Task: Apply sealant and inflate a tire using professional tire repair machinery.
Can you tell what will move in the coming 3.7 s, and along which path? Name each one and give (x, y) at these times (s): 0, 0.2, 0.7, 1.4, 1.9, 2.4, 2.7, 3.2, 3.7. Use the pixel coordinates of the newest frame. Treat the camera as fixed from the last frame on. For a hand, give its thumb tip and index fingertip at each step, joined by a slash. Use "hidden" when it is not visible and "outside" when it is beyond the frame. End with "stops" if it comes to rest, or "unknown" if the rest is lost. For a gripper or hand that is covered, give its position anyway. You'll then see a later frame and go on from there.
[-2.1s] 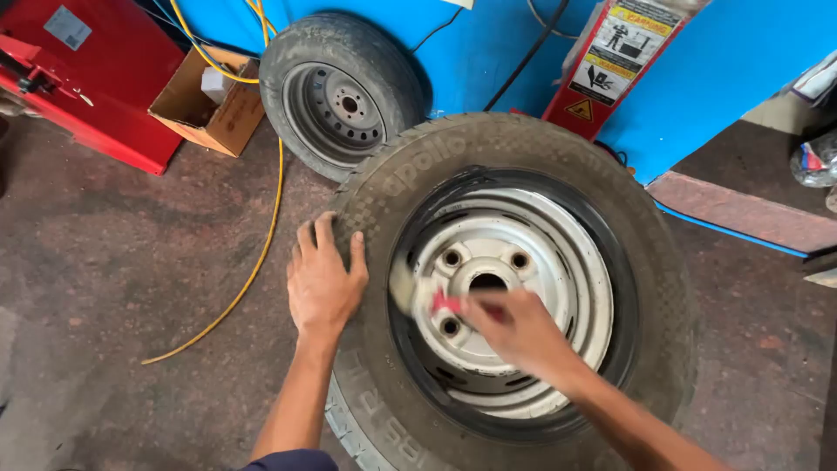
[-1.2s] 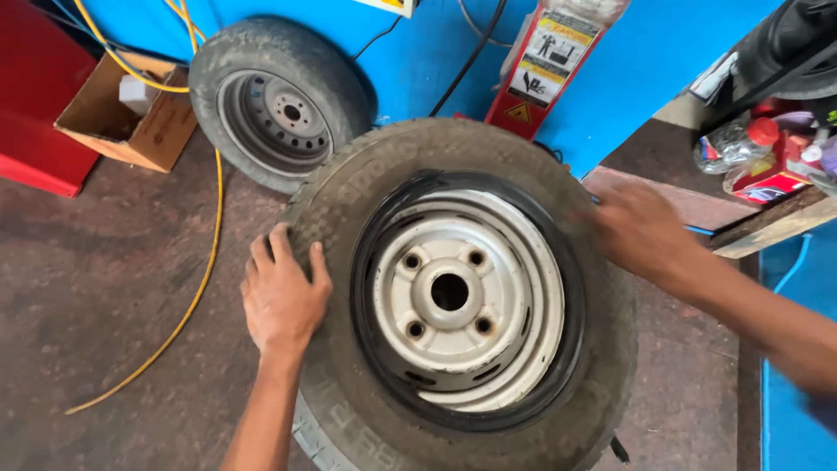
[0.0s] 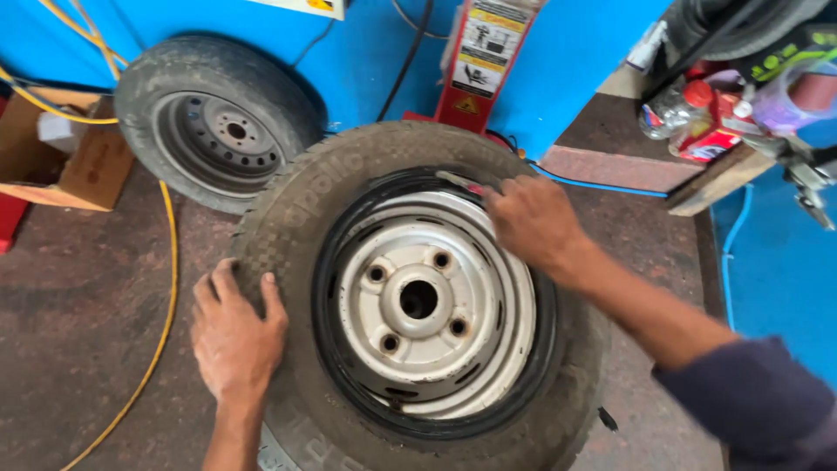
red-handled brush: (476, 188) (577, 277) (579, 361) (532, 425) (570, 215) (525, 210) (480, 179) (385, 218) (610, 352)
right hand: (492, 201)/(509, 209) (572, 257)/(609, 258) (590, 350)/(607, 349) (556, 421)/(553, 416) (573, 223)/(598, 224) (518, 210)/(535, 216) (481, 198)/(488, 204) (404, 222)/(402, 214) (625, 351)/(628, 355)

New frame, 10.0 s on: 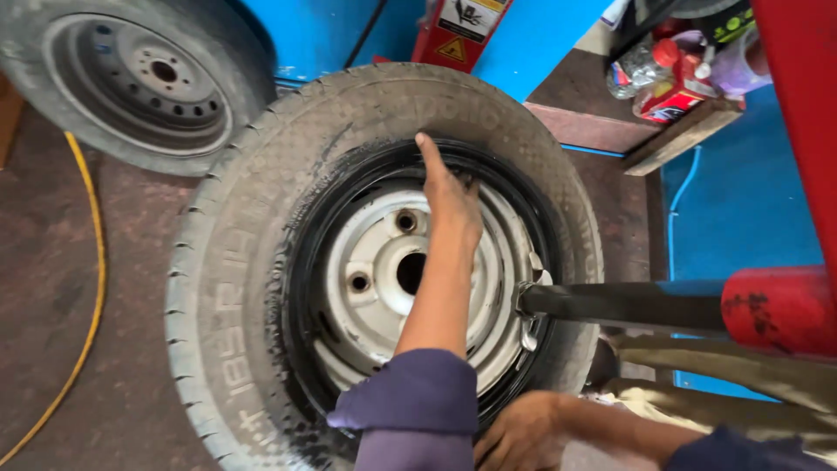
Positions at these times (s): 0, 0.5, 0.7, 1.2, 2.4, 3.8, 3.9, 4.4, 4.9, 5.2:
tire on white steel rim: (390, 272) (383, 269) (395, 257) (406, 230) (444, 229) (452, 222) (455, 216) (453, 204) (458, 208) (448, 178)
left hand: (419, 143)/(443, 146) (447, 162)/(473, 171) (471, 281)/(445, 255) (410, 376)/(385, 335) (367, 304)/(356, 256) (348, 210)/(332, 149) (344, 195)/(333, 136) (333, 130)/(335, 68) (357, 105)/(347, 38) (325, 98)/(303, 42)

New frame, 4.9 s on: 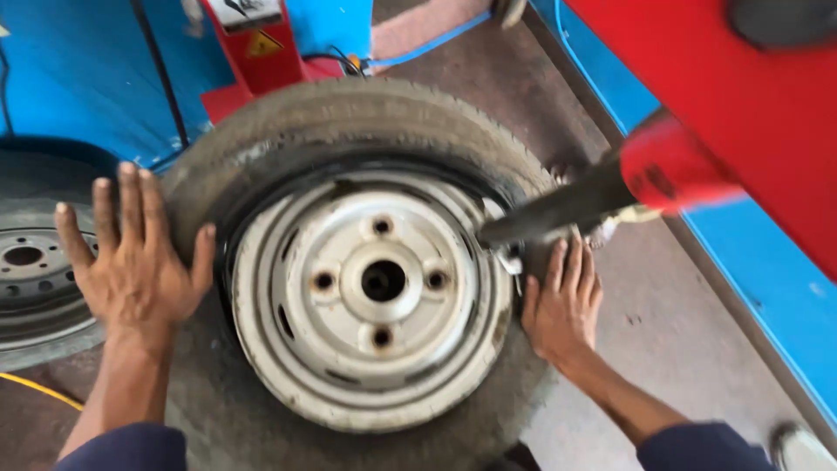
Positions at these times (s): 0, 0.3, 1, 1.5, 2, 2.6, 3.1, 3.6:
tire on white steel rim: (364, 281) (336, 261) (303, 278) (335, 253) (347, 258) (341, 269) (356, 349) (356, 349)
red tire changer arm with mounting head: (664, 165) (664, 165) (664, 165) (664, 165) (664, 165) (664, 165) (664, 165) outside
left hand: (209, 235)/(153, 181) (171, 247)/(114, 208) (152, 182)/(121, 124) (194, 132)/(180, 73) (180, 290)/(131, 247) (146, 315)/(87, 281) (116, 256)/outside unknown
right hand: (534, 285)/(568, 246) (524, 258)/(554, 223) (505, 273)/(532, 232) (509, 281)/(540, 241) (525, 279)/(549, 235) (521, 315)/(543, 273) (702, 212)/(727, 146) outside

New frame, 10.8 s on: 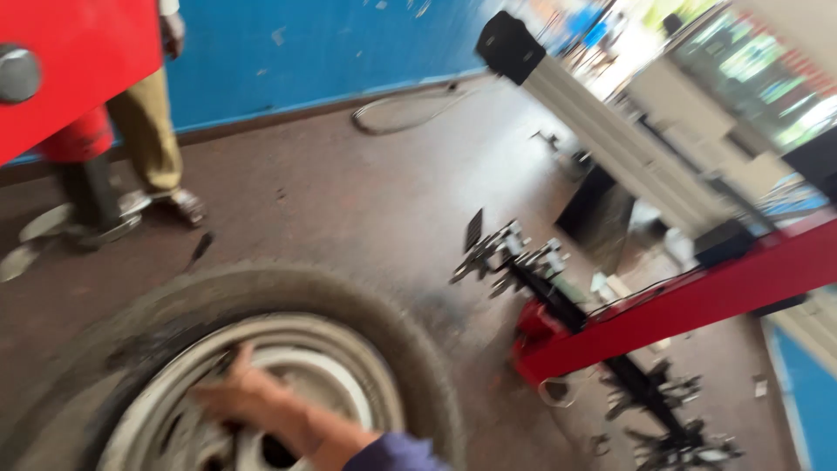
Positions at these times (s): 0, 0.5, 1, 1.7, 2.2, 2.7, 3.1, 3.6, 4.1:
right hand: (211, 385)/(250, 342) (226, 336)/(262, 289) (218, 341)/(249, 300) (214, 339)/(241, 299) (219, 336)/(244, 302) (219, 333)/(247, 298) (219, 334)/(243, 301) (212, 340)/(234, 297) (252, 339)/(261, 330)

